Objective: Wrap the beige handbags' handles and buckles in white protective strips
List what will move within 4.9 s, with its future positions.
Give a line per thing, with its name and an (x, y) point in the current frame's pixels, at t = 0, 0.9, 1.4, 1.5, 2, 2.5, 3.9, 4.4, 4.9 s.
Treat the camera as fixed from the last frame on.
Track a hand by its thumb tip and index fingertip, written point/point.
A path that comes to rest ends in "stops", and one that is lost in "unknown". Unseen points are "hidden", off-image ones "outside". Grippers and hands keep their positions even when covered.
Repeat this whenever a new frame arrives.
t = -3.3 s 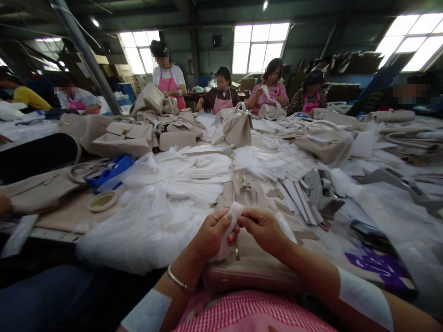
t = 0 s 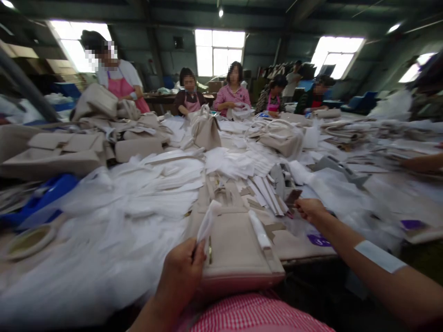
beige handbag with long straps: (234, 242) (234, 242) (234, 242) (234, 242) (234, 242) (234, 242) (231, 237) (232, 238) (246, 251)
short white protective wrap: (207, 222) (212, 224) (211, 225) (210, 224) (205, 226) (202, 229) (194, 235) stops
left hand: (202, 246)/(201, 260) (199, 254)/(205, 247) (199, 249)/(203, 256) (199, 248)/(203, 255) (199, 244)/(206, 255) (197, 245)/(205, 257) (220, 178)/(217, 181) (215, 136)/(219, 140) outside
right hand: (290, 197)/(294, 204) (205, 241)/(212, 255) (208, 248)/(203, 255) (207, 248)/(202, 251) (202, 246)/(208, 249) (199, 245)/(202, 249) (217, 182)/(222, 185) (211, 152)/(210, 152) (219, 101)/(222, 109)

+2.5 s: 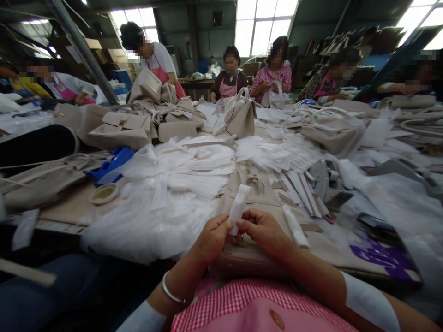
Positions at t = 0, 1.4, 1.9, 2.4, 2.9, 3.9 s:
beige handbag with long straps: (256, 251) (262, 222) (276, 223) (318, 238) hidden (276, 238)
short white protective wrap: (238, 208) (227, 212) stops
left hand: (233, 221)/(239, 233) (257, 164)/(253, 166) (266, 116)/(269, 120) outside unknown
right hand: (236, 221)/(238, 226) (252, 168)/(257, 172) (261, 133)/(258, 133) (295, 68)/(292, 79) (336, 4)/(281, 26) (290, 118)/(284, 116)

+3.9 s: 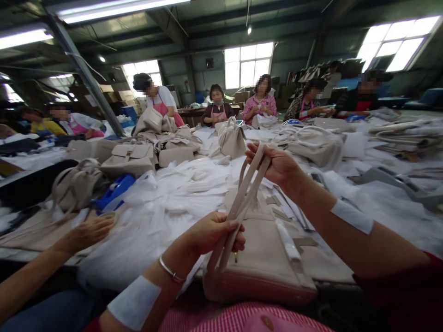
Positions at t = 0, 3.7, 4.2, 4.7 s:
beige handbag with long straps: (258, 251) hidden (240, 223) (239, 223)
left hand: (238, 222)/(241, 230) (196, 187)/(194, 186) (199, 183)/(195, 184) (200, 184)/(195, 183)

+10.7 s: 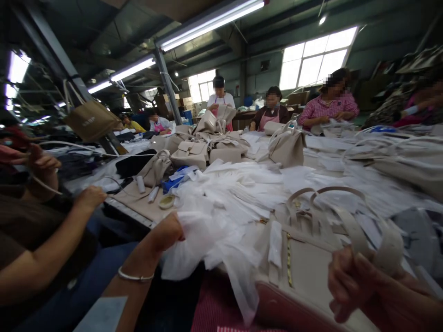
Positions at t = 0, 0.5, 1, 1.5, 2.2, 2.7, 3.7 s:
beige handbag with long straps: (308, 269) (315, 269) (342, 254) (354, 260) (322, 282) (317, 286) (343, 290)
long white protective sleeve: (210, 231) (188, 311) (277, 227) (290, 229) (282, 260) (277, 271) (276, 290)
right hand: (351, 255)/(346, 275) (340, 245)/(335, 257) (311, 251)/(303, 259) (326, 231)/(327, 242) (297, 250)/(305, 260) (308, 245)/(309, 256) (371, 232)/(339, 234)

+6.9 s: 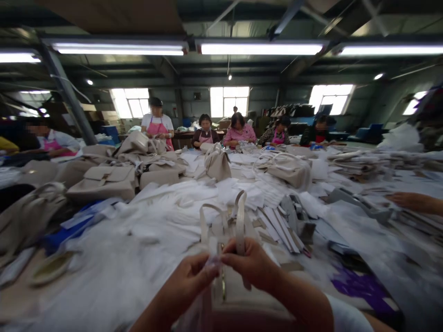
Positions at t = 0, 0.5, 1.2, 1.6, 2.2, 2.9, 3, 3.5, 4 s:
beige handbag with long straps: (246, 288) (245, 300) (243, 286) (242, 286) (243, 288) (244, 290) (244, 291) (245, 293) (244, 296)
long white protective sleeve: (206, 290) outside (197, 331) (198, 330) outside outside outside outside outside
left hand: (222, 265)/(223, 276) (219, 268)/(222, 274) (224, 269)/(220, 276) (225, 268)/(222, 275) (223, 269)/(222, 280) (223, 270)/(220, 277) (223, 270)/(220, 276) (225, 272)/(222, 275) (227, 276)/(227, 282)
right hand: (221, 260)/(224, 265) (224, 263)/(227, 270) (246, 212)/(238, 217) (240, 215)/(232, 219) (240, 220)/(231, 225) (240, 220)/(232, 225) (240, 221)/(233, 226) (240, 224)/(232, 228) (230, 243)/(218, 247)

